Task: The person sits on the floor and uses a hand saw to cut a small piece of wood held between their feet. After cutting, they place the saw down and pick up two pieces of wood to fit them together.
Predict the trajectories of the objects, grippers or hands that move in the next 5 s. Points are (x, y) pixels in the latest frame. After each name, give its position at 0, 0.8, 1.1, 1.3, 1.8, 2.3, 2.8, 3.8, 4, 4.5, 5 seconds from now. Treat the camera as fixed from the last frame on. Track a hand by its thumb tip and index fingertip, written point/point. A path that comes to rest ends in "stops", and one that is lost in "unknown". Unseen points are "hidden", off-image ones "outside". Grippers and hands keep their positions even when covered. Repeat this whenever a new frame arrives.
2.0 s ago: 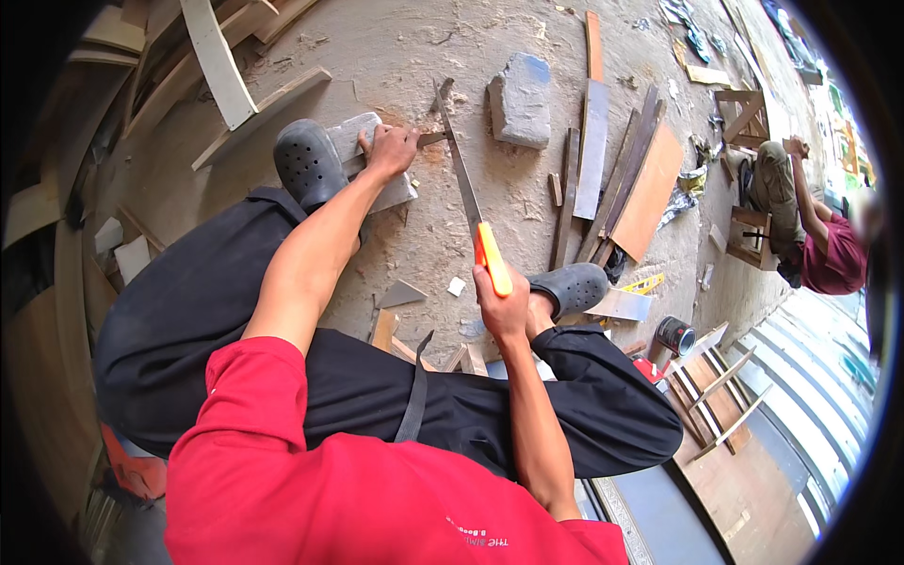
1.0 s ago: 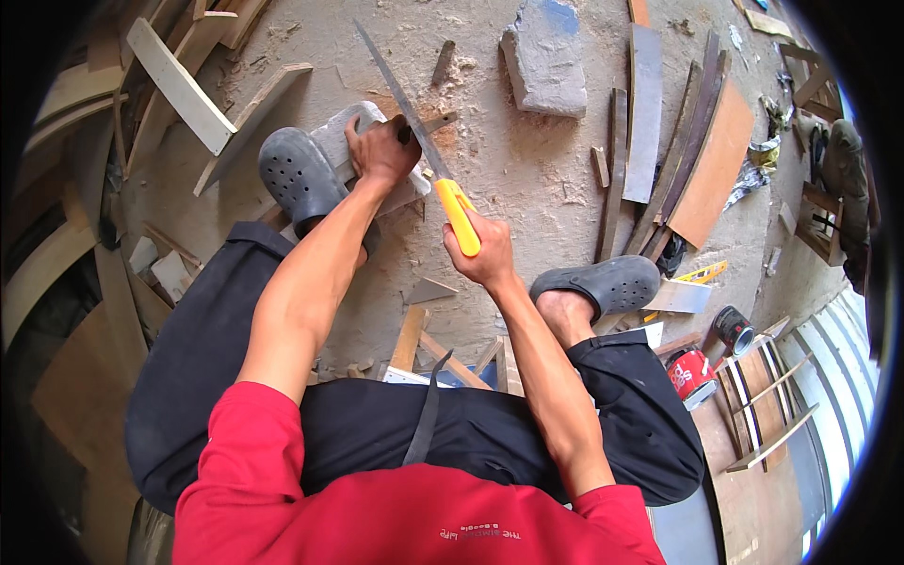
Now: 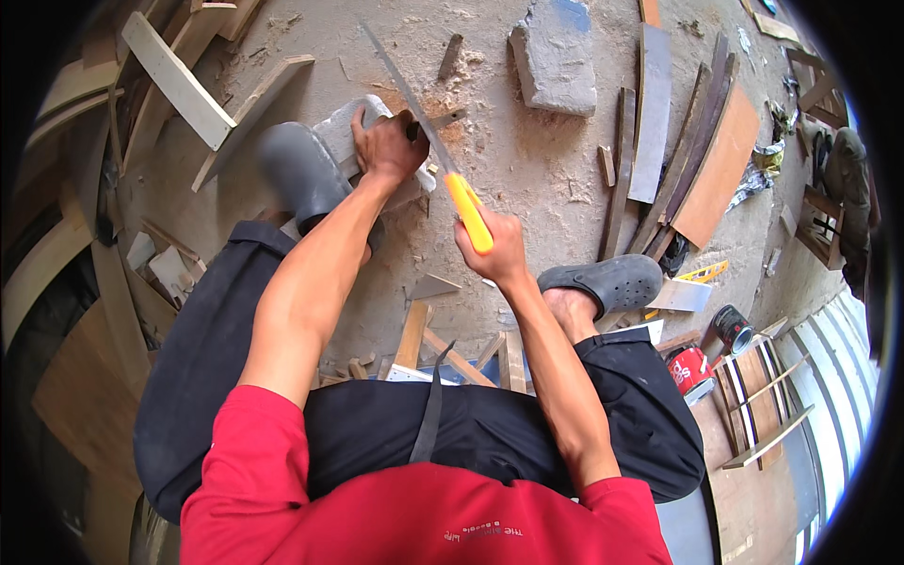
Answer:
hand saw with yellow handle: (444, 161) (455, 179) (452, 172) (464, 199) (466, 205) (464, 212) (470, 226) (477, 225) (478, 218) (476, 218) (476, 228)
right hand: (461, 230)/(464, 221) (470, 240)/(474, 236) (467, 235)/(467, 224) (478, 262)/(481, 258) (477, 271)/(483, 272) (477, 278)/(483, 277) (482, 295)/(488, 290) (490, 283)/(492, 274) (493, 278)/(493, 269) (490, 282)/(493, 274) (487, 292)/(490, 285)

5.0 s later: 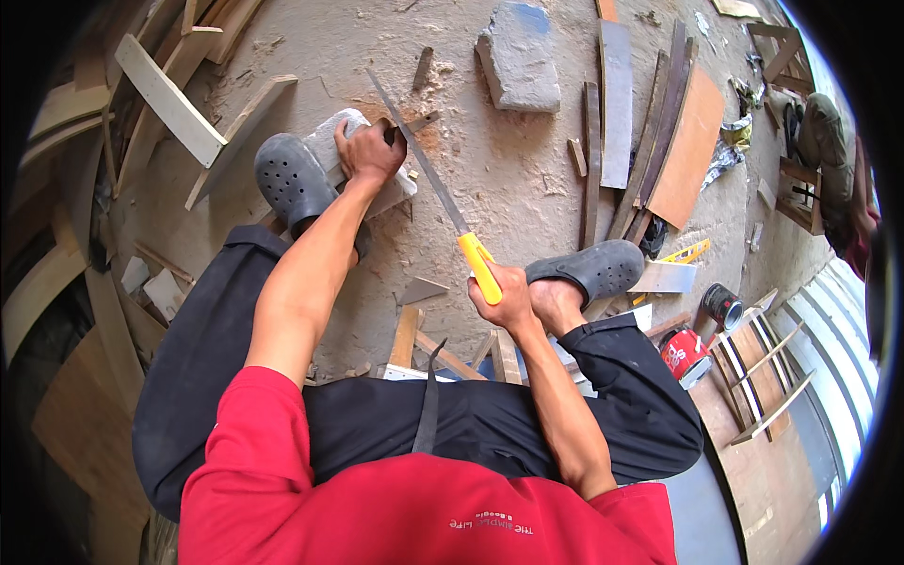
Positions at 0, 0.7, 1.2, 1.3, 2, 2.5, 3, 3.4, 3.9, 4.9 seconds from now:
hand saw with yellow handle: (458, 223) (457, 234) (484, 241) (511, 229) (499, 226) (470, 243) (445, 230) (444, 233) (434, 227) (433, 218)
thin dark wood strip: (414, 124) (415, 126) (422, 123) (418, 123) (398, 126) (417, 145) (423, 136) stops
left hand: (400, 129)/(391, 134) (404, 125)/(392, 135) (409, 126)/(402, 131) (417, 125)/(408, 124) (392, 76)/(383, 92) (417, 156)/(415, 131) (420, 151)/(409, 135) (415, 137)/(406, 133) (409, 130)/(402, 132) (407, 138)/(401, 140)
right hand: (473, 284)/(475, 277) (472, 294)/(478, 291) (499, 308)/(504, 310) (515, 302)/(518, 307) (508, 296)/(515, 304) (479, 307)/(490, 305) (456, 293)/(466, 292) (449, 291)/(459, 290) (441, 287)/(452, 288) (442, 283)/(451, 287)

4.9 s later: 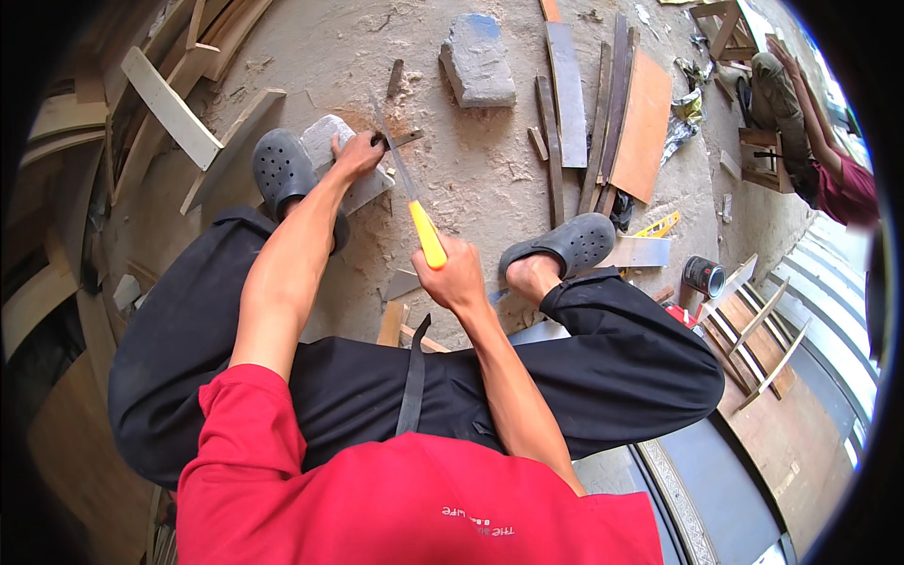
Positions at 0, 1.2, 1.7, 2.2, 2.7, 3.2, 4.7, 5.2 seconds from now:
hand saw with yellow handle: (410, 194) (428, 216) (416, 197) (411, 191) (420, 188) (415, 191) (410, 187) (409, 186)
left hand: (383, 142)/(379, 146) (388, 138)/(386, 138) (384, 130)/(381, 129) (381, 130)/(375, 131) (382, 130)/(372, 122) (384, 133)/(379, 135) (377, 134)/(372, 132) (375, 138)/(369, 135)
right hand: (422, 252)/(431, 257) (444, 272)/(451, 277) (428, 251)/(440, 255) (421, 249)/(432, 244) (433, 242)/(444, 247) (424, 244)/(435, 247) (414, 238)/(419, 229) (416, 246)/(419, 226)

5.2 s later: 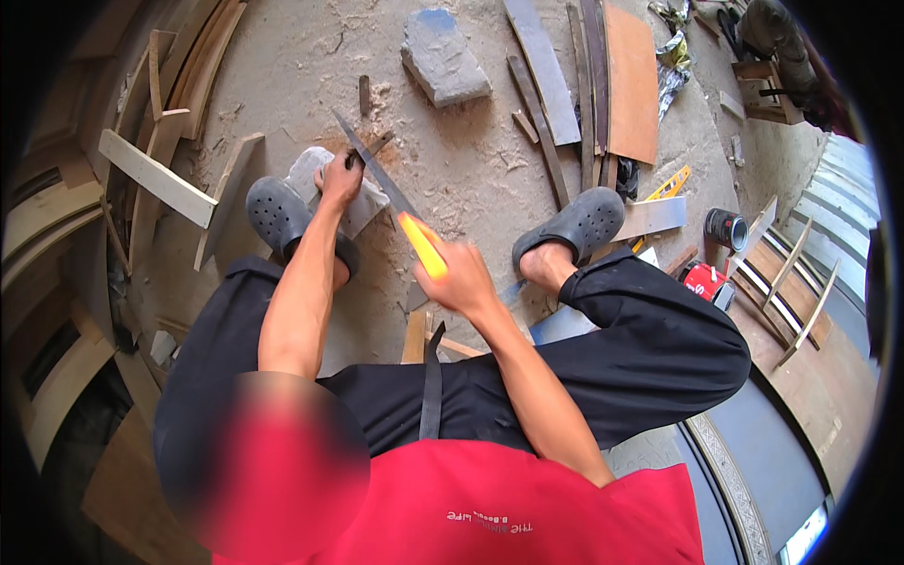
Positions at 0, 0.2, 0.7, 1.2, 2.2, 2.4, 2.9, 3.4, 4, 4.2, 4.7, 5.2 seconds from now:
hand saw with yellow handle: (398, 206) (389, 187) (411, 219) (427, 224) (396, 180) (414, 212) (409, 196) (393, 176) (429, 222) (411, 203) (416, 222) (399, 193)
thin dark wood strip: (371, 150) (373, 151) (374, 151) (373, 142) (385, 139) (380, 144) (384, 147) (383, 145) (379, 138) (384, 141) (383, 148) (390, 148)
left hand: (362, 157)/(357, 154) (365, 152)/(360, 149) (367, 157)/(364, 156) (367, 149)/(351, 144) (382, 144)/(371, 143) (384, 158)/(373, 155) (377, 151)/(371, 150) (381, 148)/(372, 148) (373, 149)/(362, 146) (377, 150)/(366, 148) (379, 155)/(369, 149) (385, 156)/(375, 152)
right hand: (417, 265)/(418, 243) (413, 252)/(414, 234) (433, 273)/(443, 274) (458, 277)/(468, 280) (424, 229)/(440, 234) (446, 266)/(458, 269) (441, 248)/(453, 250) (421, 223)/(435, 231) (461, 277)/(473, 281) (441, 256)/(455, 261) (441, 277)/(454, 278) (421, 246)/(434, 248)

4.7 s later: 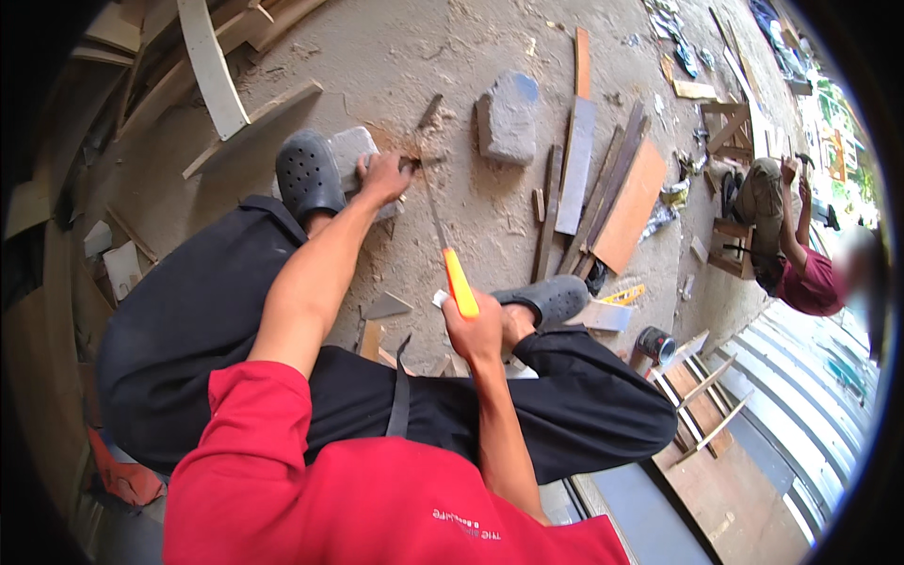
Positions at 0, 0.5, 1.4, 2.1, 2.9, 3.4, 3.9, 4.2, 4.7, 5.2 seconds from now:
hand saw with yellow handle: (444, 240) (437, 209) (437, 217) (440, 239) (444, 227) (447, 221) (445, 242) (441, 246) (440, 213) (441, 261)
right hand: (446, 295)/(452, 301) (435, 262)/(442, 269) (439, 268)/(444, 276) (439, 297)/(445, 300) (443, 282)/(453, 287) (449, 269)/(455, 275) (443, 290)/(451, 300) (438, 299)/(445, 302) (438, 273)/(443, 280) (436, 312)/(440, 312)

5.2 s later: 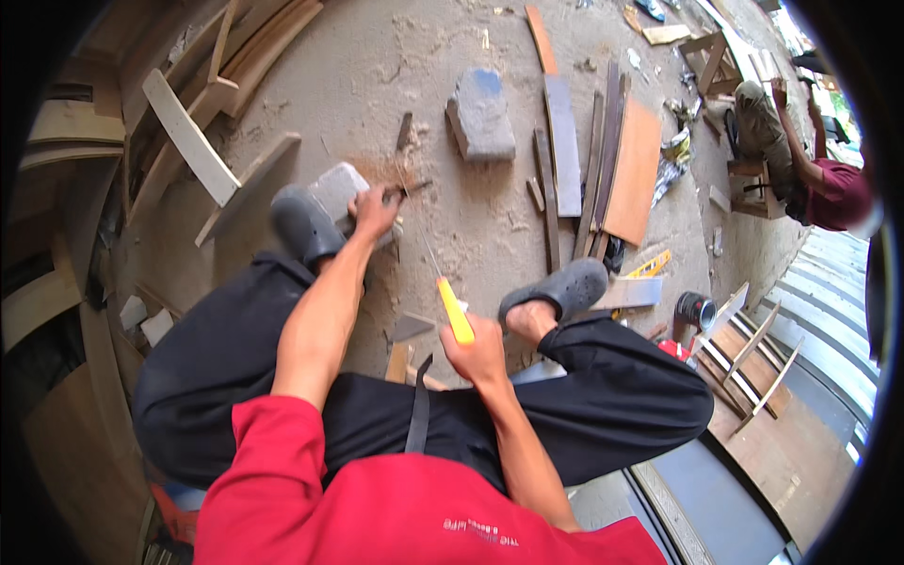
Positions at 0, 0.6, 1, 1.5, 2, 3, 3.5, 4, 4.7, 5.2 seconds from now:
hand saw with yellow handle: (438, 274) (439, 279) (452, 266) (439, 249) (431, 240) (430, 243) (443, 283) (436, 244) (425, 234) (448, 269)
right hand: (441, 324)/(448, 324) (447, 329)/(452, 330) (463, 317)/(471, 321) (454, 299)/(467, 307) (443, 290)/(455, 298) (441, 299)/(450, 302) (449, 339)/(448, 309) (446, 297)/(446, 283) (425, 291)/(436, 287) (453, 325)/(455, 309)

